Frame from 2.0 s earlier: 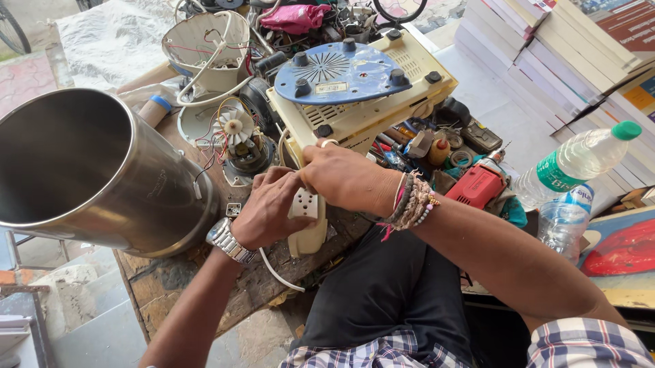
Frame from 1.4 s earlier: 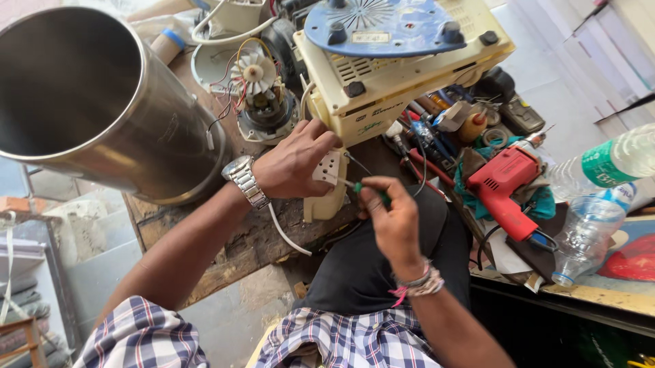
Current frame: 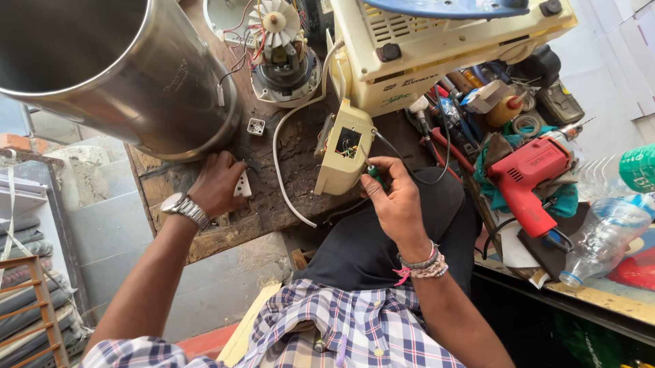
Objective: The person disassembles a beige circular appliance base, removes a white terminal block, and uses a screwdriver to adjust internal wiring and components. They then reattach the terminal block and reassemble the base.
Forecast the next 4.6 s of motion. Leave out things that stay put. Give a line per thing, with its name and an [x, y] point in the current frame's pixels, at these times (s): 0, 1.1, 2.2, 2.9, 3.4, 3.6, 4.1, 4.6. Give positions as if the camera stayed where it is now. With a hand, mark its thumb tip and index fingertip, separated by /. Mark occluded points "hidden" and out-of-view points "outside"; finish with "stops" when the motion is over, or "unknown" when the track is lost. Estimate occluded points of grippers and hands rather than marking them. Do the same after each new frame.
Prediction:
green-handled screwdriver: [374, 173] hidden [379, 140] stops
round beige housing with transformer: [343, 150] [327, 159] [310, 149] stops
left hand: [246, 202]/[245, 166] [317, 195]/[320, 178] [310, 166]/[308, 164] [341, 170]/[336, 165] [336, 167]/[332, 169] [336, 168]/[332, 169] [341, 168]/[333, 166] [344, 172]/[339, 164]
right hand: [363, 177]/[368, 164] [398, 172]/[394, 163] [365, 171]/[363, 170] [353, 164]/[356, 156] [345, 161]/[345, 158] [346, 159]/[342, 146] [346, 157]/[344, 151] [349, 155]/[351, 150]

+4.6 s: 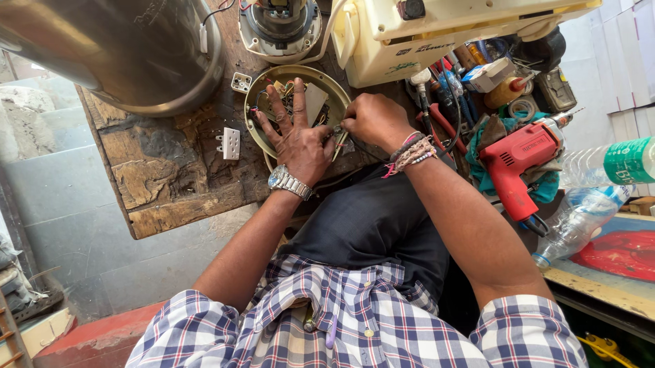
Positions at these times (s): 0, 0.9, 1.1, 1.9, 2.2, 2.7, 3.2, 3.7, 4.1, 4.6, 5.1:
left hand: [336, 143]/[332, 134] [334, 141]/[326, 135] [332, 142]/[326, 139] [331, 140]/[330, 136] [331, 141]/[329, 135] [327, 131]/[330, 128] [326, 133]/[326, 132] [332, 134]/[328, 131] [330, 135]/[327, 133] [331, 138]/[328, 135] [335, 138]/[330, 133]
right hand: [343, 125]/[345, 120] [345, 135]/[335, 130] [341, 136]/[333, 131] [338, 128]/[348, 128] [339, 121]/[339, 124] [331, 133]/[336, 132] [338, 118]/[344, 122] [336, 132]/[341, 131] [333, 131]/[339, 134] [336, 130]/[338, 128] [340, 134]/[336, 129]

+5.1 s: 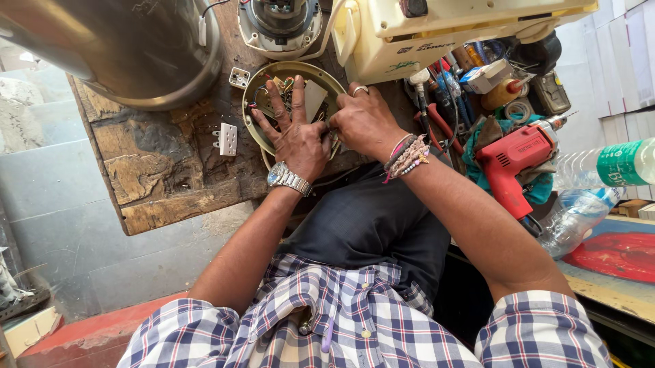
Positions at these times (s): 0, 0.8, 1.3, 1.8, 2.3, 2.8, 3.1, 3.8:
red-handled pliers: [436, 120] [436, 120] [436, 120] [436, 120] [436, 120] [436, 120] [436, 126] [541, 136]
right hand: [339, 133]/[334, 127] [331, 135]/[338, 132] [447, 111]/[451, 102] [448, 152]/[447, 141] [454, 152]/[444, 138] [469, 123]/[469, 121] [449, 157]/[446, 138] [547, 172]/[541, 167]

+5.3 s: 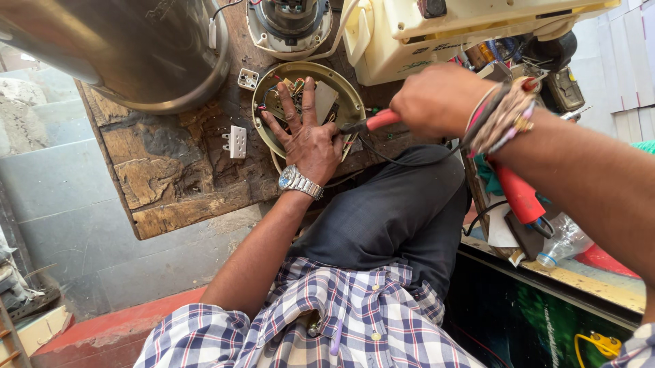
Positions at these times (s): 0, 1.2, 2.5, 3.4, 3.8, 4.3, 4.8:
red-handled pliers: [377, 122] [469, 134] [444, 114] stops
left hand: [343, 138]/[340, 131] [340, 138]/[341, 135] [325, 125]/[321, 128] [330, 126]/[334, 129] [333, 125]/[329, 128] [335, 134]/[339, 131] [341, 127]/[338, 131]
right hand: [407, 127]/[419, 118] [494, 150]/[486, 137] [356, 155]/[351, 141] stops

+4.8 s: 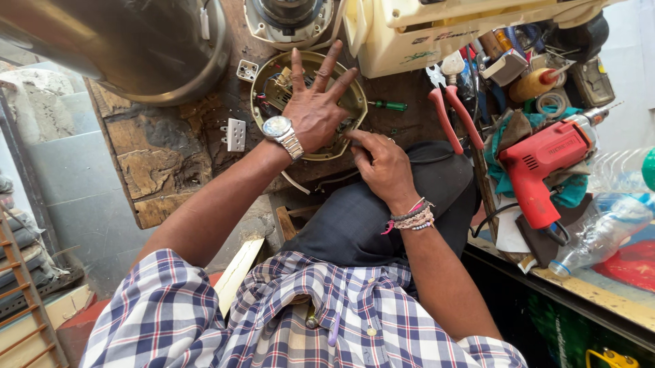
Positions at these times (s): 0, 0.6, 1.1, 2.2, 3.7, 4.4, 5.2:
cream vented cover with blue plate: [481, 5] [481, 5] [481, 5] [481, 5] [481, 5] outside outside
left hand: [341, 121]/[338, 125] [344, 139]/[346, 137] [345, 138]/[338, 142] [272, 106]/[269, 98] [382, 20]/outside [383, 2]/outside outside
right hand: [354, 150]/[351, 134] [361, 143]/[363, 129] [353, 145]/[355, 140] [378, 128]/[382, 118] [377, 126]/[400, 96] [631, 22]/outside outside

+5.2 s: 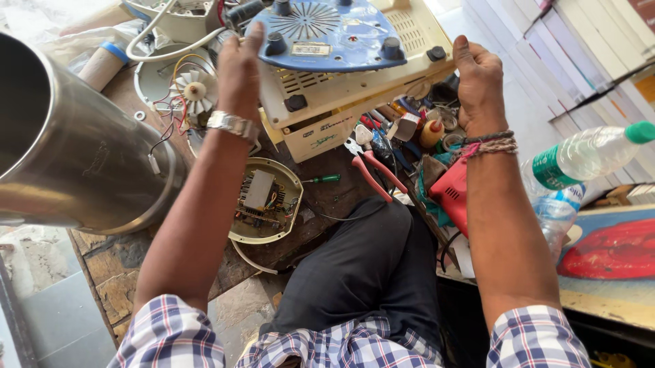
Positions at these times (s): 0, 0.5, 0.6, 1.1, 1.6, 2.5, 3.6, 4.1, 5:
cream vented cover with blue plate: [348, 51] [347, 41] [346, 40] [345, 28] [304, 37] [349, 85] [347, 85] [341, 91] hidden
cream rectangular appliance body: [340, 122] [340, 122] [340, 122] [340, 122] [362, 92] [386, 142] [387, 144] [383, 130] [338, 120]
left hand: [256, 21]/[240, 26] [251, 19]/[231, 11] [241, 17]/[247, 13] [234, 20]/[241, 5] [190, 29]/[197, 20] [203, 71]/[209, 71] [190, 52]/[193, 64] [201, 63]/[200, 80] unknown
right hand: [462, 40]/[451, 45] [456, 42]/[447, 40] [455, 41]/[445, 39] [440, 90]/[455, 67] [360, 143]/[363, 128] [378, 182]/[377, 176] [381, 183]/[378, 180] [370, 158]/[372, 153] [326, 224]/[323, 213]

